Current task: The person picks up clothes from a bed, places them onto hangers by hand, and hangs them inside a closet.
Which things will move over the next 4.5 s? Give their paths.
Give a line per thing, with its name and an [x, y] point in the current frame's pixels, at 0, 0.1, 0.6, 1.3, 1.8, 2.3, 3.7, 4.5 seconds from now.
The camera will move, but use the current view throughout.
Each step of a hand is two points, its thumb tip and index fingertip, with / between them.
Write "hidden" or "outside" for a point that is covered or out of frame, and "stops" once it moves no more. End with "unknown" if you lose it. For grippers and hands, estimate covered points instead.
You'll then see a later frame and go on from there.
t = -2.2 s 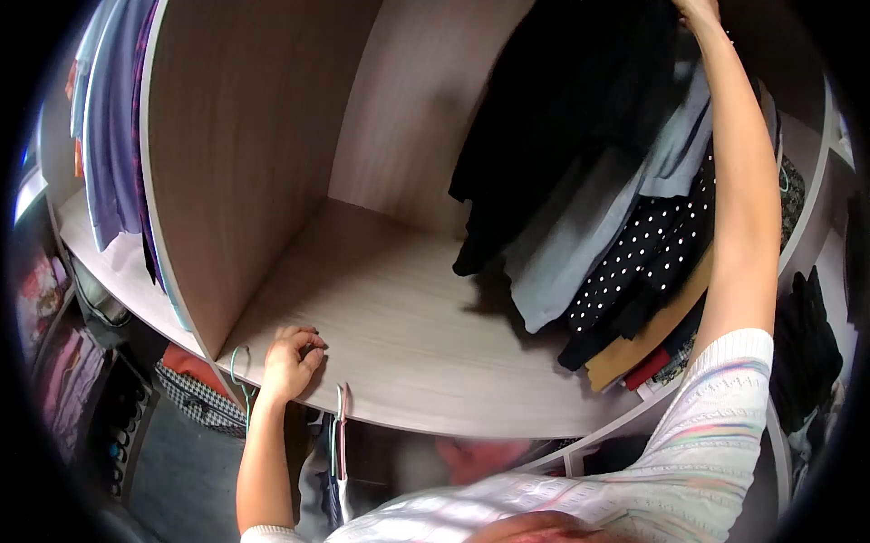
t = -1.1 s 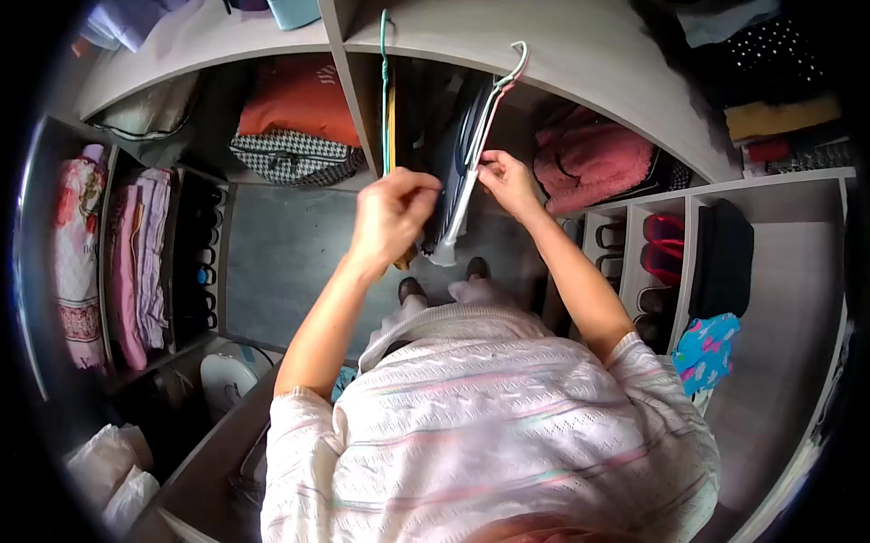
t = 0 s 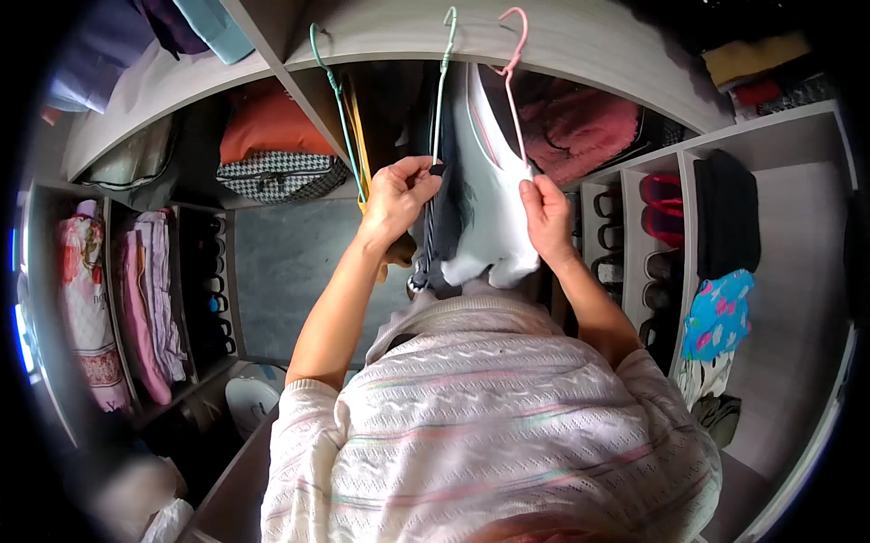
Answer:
white T-shirt with lilac print: [492, 217] [505, 215] [595, 268] [838, 175] hidden hidden hidden [810, 128]
pink wire hanger: [513, 88] [527, 90] [666, 143] hidden hidden hidden hidden hidden
navy striped top: [435, 210] [439, 214] [457, 207] [444, 234] [416, 253] [405, 265] [421, 244] outside
pale mint hanger: [442, 81] [450, 80] [457, 119] [502, 160] [452, 136] [437, 88] [415, 45] outside
left hand: [436, 181]/[439, 169] [439, 187]/[441, 175] [414, 223]/[418, 209] [406, 268]/[416, 253] [386, 272]/[395, 252] [402, 226]/[410, 206] [399, 177]/[392, 150] outside
right hand: [522, 185]/[529, 197] [540, 193]/[546, 206] [698, 289]/[693, 289] unknown

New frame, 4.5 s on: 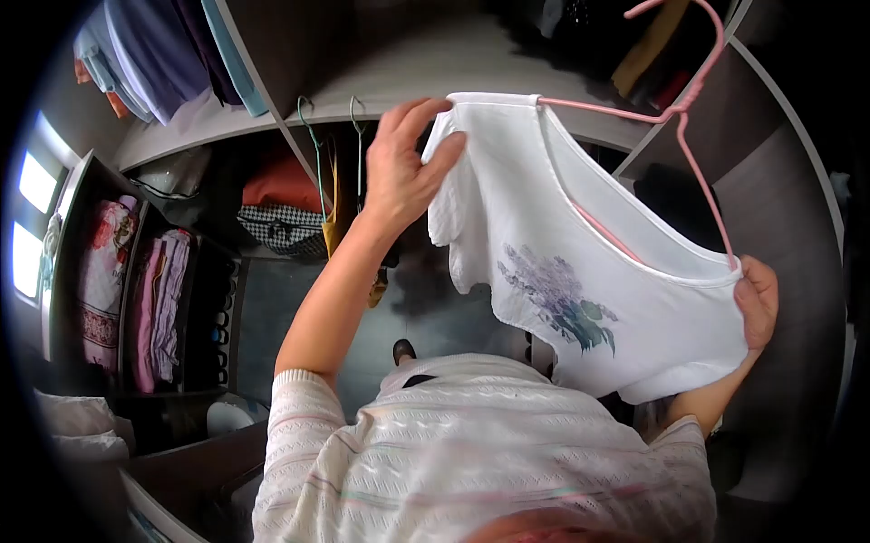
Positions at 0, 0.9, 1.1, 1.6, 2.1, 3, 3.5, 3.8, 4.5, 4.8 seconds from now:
white T-shirt with lilac print: [571, 271] [597, 316] [607, 318] [597, 327] [568, 304] [590, 297] [541, 313] [537, 319] [524, 329] [513, 333]
pink wire hanger: [676, 122] [665, 201] [683, 207] [694, 208] [618, 172] [639, 232] [594, 275] [579, 278] [564, 294] [600, 263]
left hand: [454, 139]/[444, 107] [506, 178]/[495, 159] [517, 179]/[504, 161] [519, 173]/[512, 163] [472, 165]/[467, 159] [476, 199]/[472, 192] [516, 239]/[517, 221] [478, 225]/[489, 210] [438, 266]/[447, 259] [476, 326]/[488, 324]
right hand: [741, 282]/[733, 291] [693, 296]/[685, 302] [703, 301]/[694, 308] [706, 305]/[702, 310] [694, 281]/[688, 275] [684, 274]/[674, 256] [590, 262]/[575, 269] [590, 273]/[578, 271] [604, 302]/[590, 300] [645, 253]/[625, 241]

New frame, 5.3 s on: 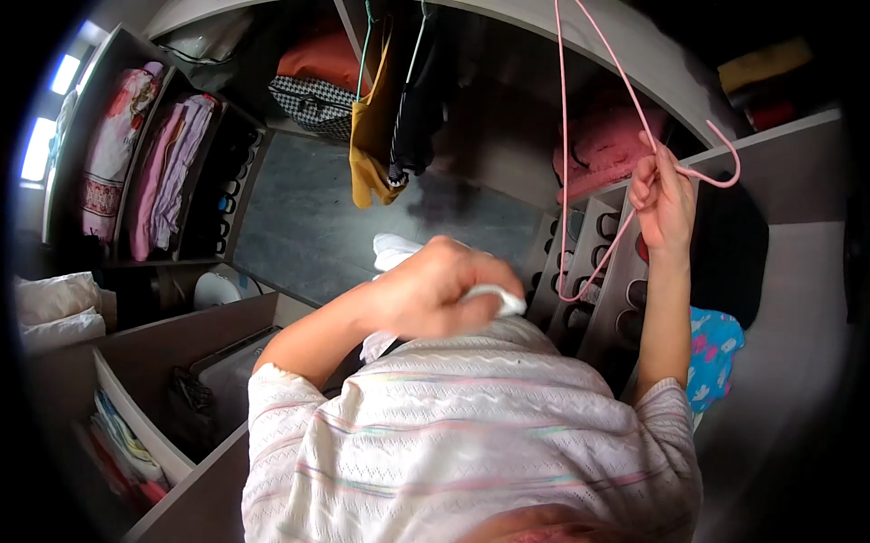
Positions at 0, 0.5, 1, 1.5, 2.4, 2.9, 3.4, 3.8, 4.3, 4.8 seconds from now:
white T-shirt with lilac print: [401, 258] [245, 215] [145, 164] [178, 179] [205, 111] [200, 97] [208, 105] [217, 84] [216, 106] [174, 176]
pink wire hanger: [625, 156] [565, 42] outside outside outside stops
left hand: [491, 297]/[512, 299] [208, 493]/[267, 444] [118, 237]/[120, 205] [144, 192]/[150, 166] [156, 137]/[159, 110] [151, 122]/[156, 100] [155, 130]/[160, 104] [165, 98]/[173, 75] [172, 106]/[180, 85] [128, 166]/[135, 145]
right hand: [664, 150]/[643, 136] [623, 1]/outside outside outside unknown

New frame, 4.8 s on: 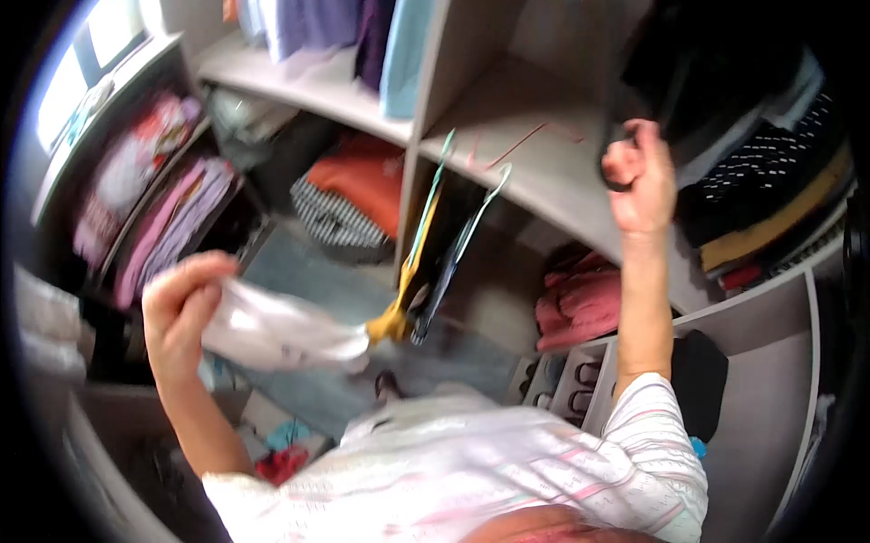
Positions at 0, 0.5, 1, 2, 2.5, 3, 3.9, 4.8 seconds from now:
white T-shirt with lilac print: [279, 333] [366, 423] [479, 455] [455, 420] [447, 423] [462, 417] [472, 376] [471, 397]
black plastic hanger: [618, 136] [620, 208] [526, 311] [437, 345] [446, 326] [473, 316] [415, 320] [498, 292]
left hand: [214, 292]/[225, 270] [318, 309]/[334, 282] [437, 394]/[467, 360] [358, 401]/[357, 372] [319, 399]/[316, 384] [341, 383]/[337, 372] [302, 353]/[295, 331] [295, 395]/[283, 340]
right hand: [646, 128]/[630, 131] [663, 236]/[638, 228] [597, 260]/[573, 285] [461, 342]/[471, 332] [487, 323]/[484, 323] [514, 305]/[523, 312] [579, 282]/[564, 275] [625, 274]/[625, 285]

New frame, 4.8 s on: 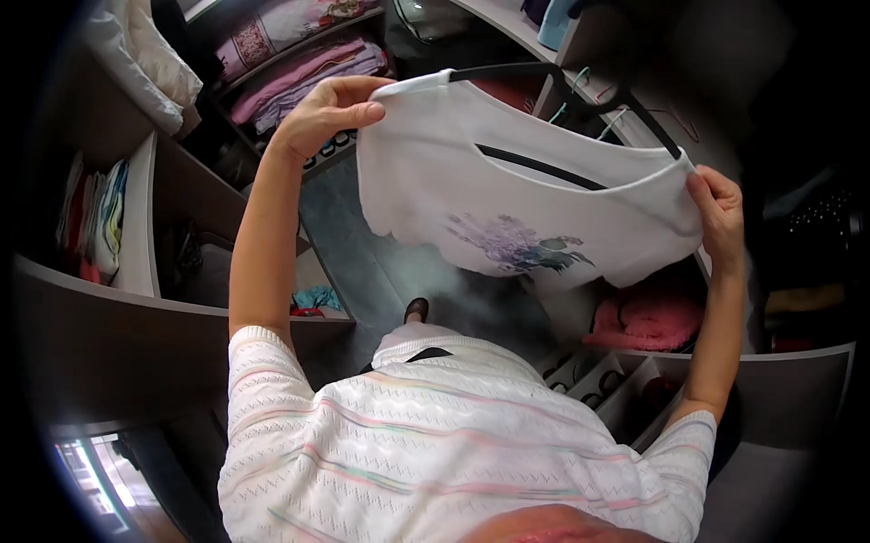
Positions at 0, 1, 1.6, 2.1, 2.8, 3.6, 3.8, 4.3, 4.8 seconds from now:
white T-shirt with lilac print: [523, 204] [538, 235] [547, 214] [526, 218] [542, 243] [561, 244] [610, 217] [812, 226] [818, 240]
black plastic hanger: [578, 109] [562, 129] [571, 110] [590, 129] [648, 143] [663, 149] [781, 146] hidden hidden
left hand: [388, 112]/[400, 92] [443, 109]/[439, 98] [439, 90]/[439, 82] [466, 97]/[467, 89] [439, 78]/[442, 65] [488, 85]/[496, 58] [493, 90]/[497, 57] [549, 138]/[556, 135] [468, 169]/[476, 167]
right hand: [689, 176]/[689, 197] [688, 207]/[671, 220] [698, 232]/[695, 225] [687, 212]/[686, 222] [730, 247]/[723, 258] [743, 261]/[735, 272] [819, 280]/[812, 280] unknown

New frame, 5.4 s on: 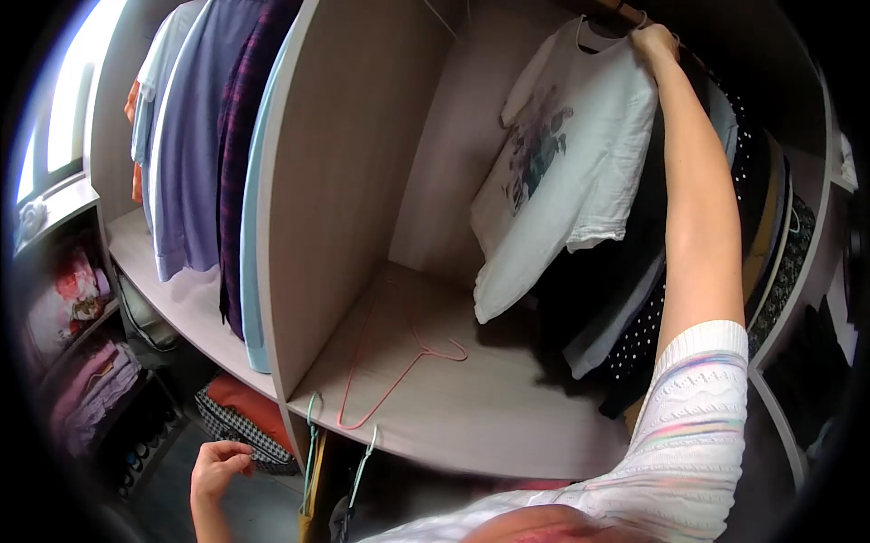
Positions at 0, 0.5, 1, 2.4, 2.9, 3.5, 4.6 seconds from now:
white T-shirt with lilac print: [571, 156] [594, 169] [550, 369] stops
black plastic hanger: [608, 27] [623, 16] hidden hidden hidden outside outside
navy striped top: [347, 516] [347, 516] [347, 516] outside outside hidden outside
pale mint hanger: [363, 464] [363, 464] [363, 464] [406, 493] outside outside outside
left hand: [247, 457]/[250, 452] [237, 471]/[239, 467] [232, 472]/[237, 469] [255, 538]/[256, 529] outside unknown
right hand: [631, 31]/[645, 36] [651, 10]/[662, 11] [452, 268]/[454, 254] outside unknown

